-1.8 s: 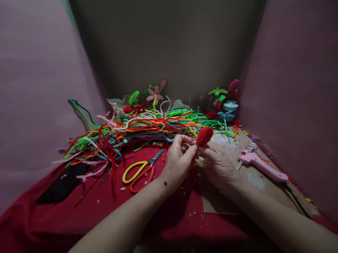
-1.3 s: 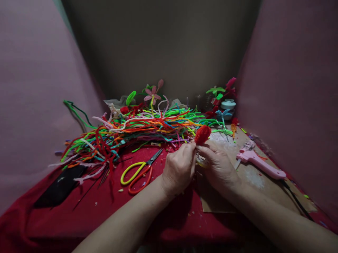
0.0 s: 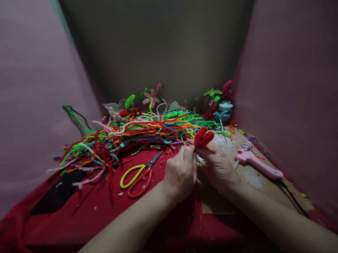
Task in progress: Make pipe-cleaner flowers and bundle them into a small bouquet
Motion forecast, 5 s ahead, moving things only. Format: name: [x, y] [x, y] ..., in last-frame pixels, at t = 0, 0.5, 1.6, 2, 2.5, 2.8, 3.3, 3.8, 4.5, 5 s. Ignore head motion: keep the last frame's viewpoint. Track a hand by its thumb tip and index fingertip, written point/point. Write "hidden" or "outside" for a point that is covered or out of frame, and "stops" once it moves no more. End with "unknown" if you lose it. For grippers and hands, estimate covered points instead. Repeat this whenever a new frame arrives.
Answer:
red pipe-cleaner flower: [202, 139] [205, 143] [204, 138] [205, 138] [198, 131] [200, 133] [197, 134] [197, 132] [201, 132] [201, 133]
left hand: [193, 156]/[197, 152] [199, 153]/[197, 156] [199, 151]/[197, 157] [199, 150]/[201, 156] [193, 145]/[193, 155] [194, 149]/[194, 156] [189, 148]/[190, 158] [193, 147]/[193, 154] [197, 148]/[197, 157] [194, 146]/[194, 156]
right hand: [196, 150]/[193, 142] [198, 152]/[193, 144] [199, 150]/[192, 144] [197, 149]/[189, 144] [191, 144]/[183, 140] [195, 146]/[187, 143] [189, 144]/[185, 142] [192, 145]/[186, 142] [194, 144]/[189, 144] [193, 144]/[185, 142]

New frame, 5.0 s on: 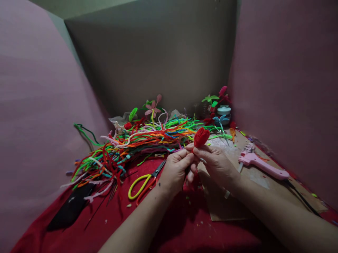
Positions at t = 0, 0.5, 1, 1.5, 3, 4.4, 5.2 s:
red pipe-cleaner flower: [201, 139] [201, 140] [200, 140] [201, 139] [190, 153] [191, 150] [201, 149]
left hand: [196, 152]/[196, 162] [197, 155]/[197, 165] [196, 152]/[197, 164] [194, 154]/[197, 163] [195, 160]/[195, 149] [186, 151]/[187, 149] [179, 145]/[182, 146]
right hand: [194, 151]/[186, 149] [194, 149]/[190, 150] [193, 150]/[184, 149] [196, 152]/[188, 147] [196, 156]/[191, 153] [197, 153]/[193, 149] [202, 155]/[195, 149]

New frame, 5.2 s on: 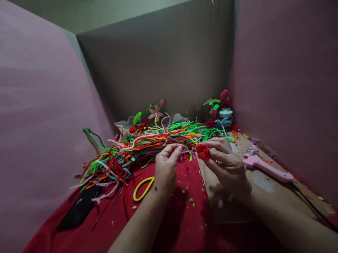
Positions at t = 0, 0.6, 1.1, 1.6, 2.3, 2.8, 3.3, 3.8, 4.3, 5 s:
red pipe-cleaner flower: [203, 151] [207, 141] [206, 140] [207, 142] [205, 142] [207, 142] [193, 134] [202, 141] [206, 142] [206, 138]
left hand: [182, 148]/[184, 149] [198, 160]/[201, 163] [202, 158]/[201, 167] [200, 164]/[203, 169] [198, 159]/[199, 169] [201, 158]/[204, 166] [189, 151]/[191, 155] [195, 155]/[197, 162] [195, 159]/[196, 163] [173, 143]/[175, 144]
right hand: [204, 157]/[197, 151] [200, 151]/[196, 149] [200, 153]/[194, 152] [202, 159]/[195, 154] [199, 155]/[195, 152] [199, 154]/[194, 155] [188, 149]/[183, 148] [194, 153]/[191, 154] [197, 153]/[191, 152] [209, 150]/[205, 155]

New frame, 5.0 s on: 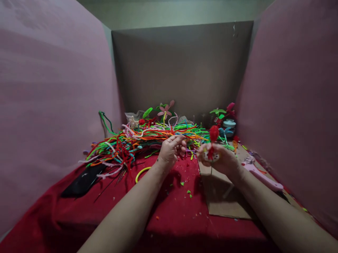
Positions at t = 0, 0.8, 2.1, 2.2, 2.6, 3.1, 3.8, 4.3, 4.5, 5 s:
red pipe-cleaner flower: [213, 136] [198, 154] [204, 160] [204, 160] [204, 160] [203, 163] [207, 139] [211, 140] [212, 140] [207, 138]
small clear tape roll: [211, 156] hidden [206, 185] [206, 185] hidden hidden [202, 157] [204, 159] [205, 158] hidden
left hand: [184, 136]/[184, 139] [196, 147]/[195, 147] [201, 151]/[202, 147] [201, 150]/[203, 149] [200, 150]/[200, 148] [198, 153]/[197, 151] [192, 147]/[190, 150] [200, 153]/[202, 155] [202, 151]/[204, 155] [201, 149]/[198, 156]
right hand: [214, 147]/[210, 151] [199, 168]/[195, 174] [211, 174]/[215, 186] [212, 175]/[218, 187] [215, 175]/[218, 188] [213, 175]/[212, 193] [203, 147]/[199, 147] [202, 148]/[197, 147] [203, 147]/[198, 145] [198, 149]/[194, 146]

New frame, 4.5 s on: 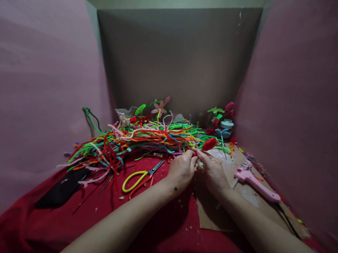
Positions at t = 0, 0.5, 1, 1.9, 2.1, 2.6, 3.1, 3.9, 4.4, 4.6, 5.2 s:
red pipe-cleaner flower: [208, 145] [202, 144] [201, 144] [201, 147] [201, 147] [199, 144] [200, 143] [201, 146] [202, 145] stops
left hand: [196, 157]/[198, 162] [196, 156]/[192, 164] [194, 157]/[197, 158] [190, 164]/[194, 163] [190, 162]/[195, 159] [195, 157]/[192, 163] [192, 158]/[193, 164] [191, 163]/[195, 161] [193, 159]/[193, 164] [195, 157]/[193, 162] [196, 160]/[198, 157]
right hand: [198, 153]/[192, 150] [192, 156]/[188, 151] [193, 158]/[189, 152] [193, 156]/[190, 155] [193, 156]/[189, 155] [193, 157]/[188, 152] [195, 157]/[190, 153] [194, 156]/[191, 157] [194, 155]/[191, 156] [194, 156]/[191, 154] [197, 154]/[193, 155]

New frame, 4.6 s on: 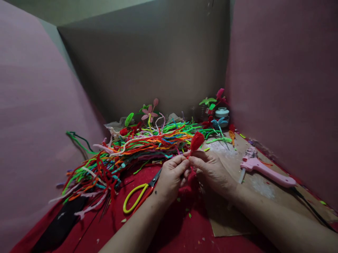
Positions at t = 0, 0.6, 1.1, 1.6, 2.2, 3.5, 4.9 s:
left hand: [191, 159]/[191, 165] [194, 163]/[195, 157] [192, 163]/[193, 170] [194, 162]/[193, 169] [191, 163]/[194, 170] [192, 161]/[192, 165] [191, 164]/[193, 169]

